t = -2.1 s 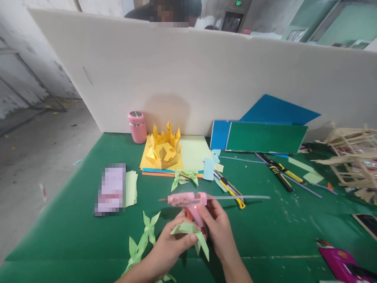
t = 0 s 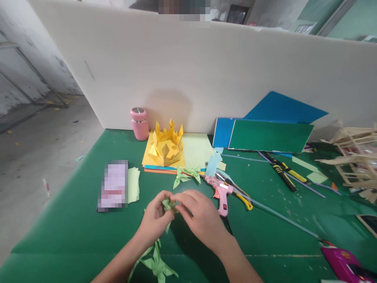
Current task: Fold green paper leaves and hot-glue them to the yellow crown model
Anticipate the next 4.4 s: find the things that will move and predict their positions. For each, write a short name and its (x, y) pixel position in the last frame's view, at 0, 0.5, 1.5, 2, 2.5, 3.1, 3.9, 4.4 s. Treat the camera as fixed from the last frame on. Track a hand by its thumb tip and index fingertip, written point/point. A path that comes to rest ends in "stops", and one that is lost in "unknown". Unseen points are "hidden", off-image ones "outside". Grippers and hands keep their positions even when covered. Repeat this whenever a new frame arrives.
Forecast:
left hand: (176, 212)/(174, 203) (171, 208)/(169, 196) (177, 202)/(168, 187) (174, 198)/(169, 187) (177, 203)/(173, 200) (179, 204)/(175, 201) (176, 202)/(172, 200) (181, 205)/(174, 202)
right hand: (181, 204)/(172, 203) (175, 204)/(171, 203) (174, 199)/(175, 205) (179, 196)/(178, 204) (182, 195)/(180, 203) (181, 199)/(177, 206) (183, 194)/(181, 199) (180, 197)/(181, 202)

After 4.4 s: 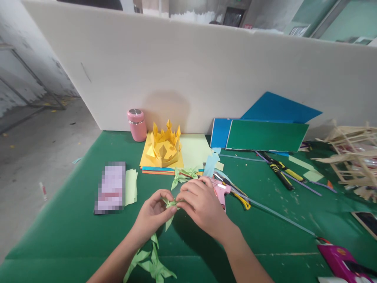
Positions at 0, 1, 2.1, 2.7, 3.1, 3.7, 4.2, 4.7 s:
pink hot glue gun: (220, 191) (220, 191) (220, 191) (220, 191) (220, 191) (219, 190) (223, 187) (232, 180)
folded green paper leaf: (171, 205) (178, 185) stops
folded green paper leaf: (154, 238) (152, 229) (179, 198) (174, 200) (172, 206) (171, 200) stops
left hand: (178, 207)/(172, 203) (163, 222)/(164, 206) (174, 207)/(175, 197) (171, 205)/(173, 197) (176, 206)/(175, 201) (174, 203)/(170, 198) (174, 202)/(169, 194) (174, 202)/(169, 192)
right hand: (177, 198)/(179, 203) (194, 180)/(188, 174) (181, 201)/(182, 199) (175, 214)/(180, 202) (181, 206)/(176, 206) (218, 190)/(227, 200) (224, 198)/(226, 198) (226, 188)/(223, 190)

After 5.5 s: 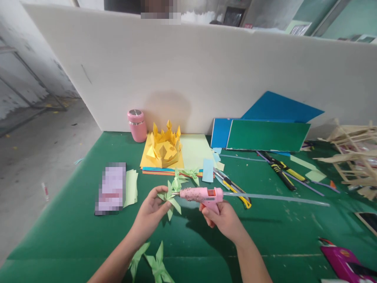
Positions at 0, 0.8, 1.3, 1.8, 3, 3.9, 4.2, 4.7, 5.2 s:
pink hot glue gun: (204, 197) (205, 197) (208, 195) (220, 184) (220, 190) stops
folded green paper leaf: (170, 198) (170, 200) (171, 201) (171, 202) (172, 202) (173, 210) stops
left hand: (175, 202)/(168, 191) (176, 205)/(170, 193) (175, 206)/(171, 195) (175, 205)/(170, 193) (178, 206)/(172, 194) (172, 217)/(179, 209) (171, 220)/(181, 207) (171, 220)/(182, 209) (174, 218)/(180, 203)
right hand: (201, 207)/(202, 216) (199, 207)/(204, 216) (202, 204)/(205, 215) (215, 187)/(217, 188) (181, 224)/(189, 208) (181, 211)/(177, 210) (180, 211)/(178, 213) (179, 211)/(179, 217) (181, 210)/(181, 217)

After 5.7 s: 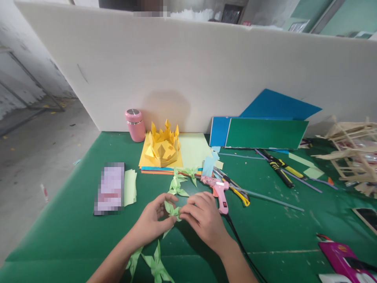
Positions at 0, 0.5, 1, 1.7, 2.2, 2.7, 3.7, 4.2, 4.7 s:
folded green paper leaf: (173, 211) (175, 213) (175, 210) (176, 211) (176, 211) (178, 213) (174, 193) (177, 189) (177, 189)
folded green paper leaf: (134, 260) (134, 260) (134, 260) (134, 260) (134, 260) (134, 260) (134, 260) (134, 260) (141, 251)
left hand: (179, 220)/(177, 204) (181, 218)/(178, 203) (182, 215)/(175, 202) (184, 218)/(177, 202) (181, 220)/(178, 204) (183, 222)/(178, 204) (173, 200)/(165, 193) (159, 197)/(162, 195) (143, 247)/(147, 234)
right hand: (181, 210)/(181, 214) (183, 208)/(183, 215) (187, 206)/(186, 212) (185, 207)/(183, 212) (182, 210)/(182, 217) (186, 207)/(186, 215) (195, 200)/(191, 197) (183, 214)/(181, 218) (206, 194)/(203, 198)

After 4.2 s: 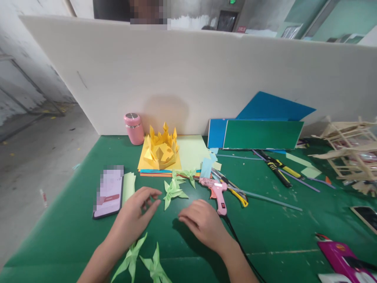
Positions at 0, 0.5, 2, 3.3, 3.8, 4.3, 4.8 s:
folded green paper leaf: (131, 257) (139, 252) (182, 187) (180, 201) (181, 201) (179, 202) (181, 200)
left hand: (158, 199)/(161, 197) (142, 249)/(146, 237) (179, 185)/(179, 186) (180, 199)/(176, 200) (181, 200)/(177, 202) (179, 201)/(176, 205) (178, 200)/(177, 202)
right hand: (181, 215)/(179, 220) (204, 195)/(201, 200) (179, 204)/(184, 185) (182, 201)/(180, 192) stops

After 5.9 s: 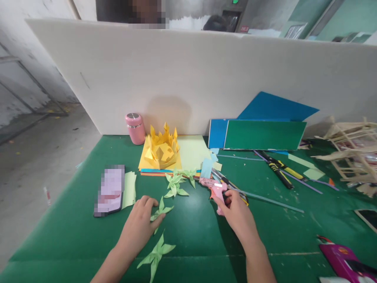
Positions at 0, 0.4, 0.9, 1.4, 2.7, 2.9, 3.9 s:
pink hot glue gun: (217, 190) (219, 189) (226, 184) (217, 190) (198, 201) (198, 201) (201, 198)
folded green paper leaf: (161, 211) (161, 212) (165, 206) (173, 192) (168, 195) stops
left hand: (161, 212)/(158, 211) (161, 219)/(159, 211) (169, 207)/(171, 204) (171, 198)/(172, 187) (172, 197)/(168, 190) (171, 197)/(168, 190) (172, 200)/(170, 192)
right hand: (215, 196)/(222, 198) (218, 196)/(219, 197) (221, 191)/(223, 189) (210, 197)/(212, 198) (193, 209)/(189, 207) (193, 209)/(189, 206) (197, 206)/(192, 204)

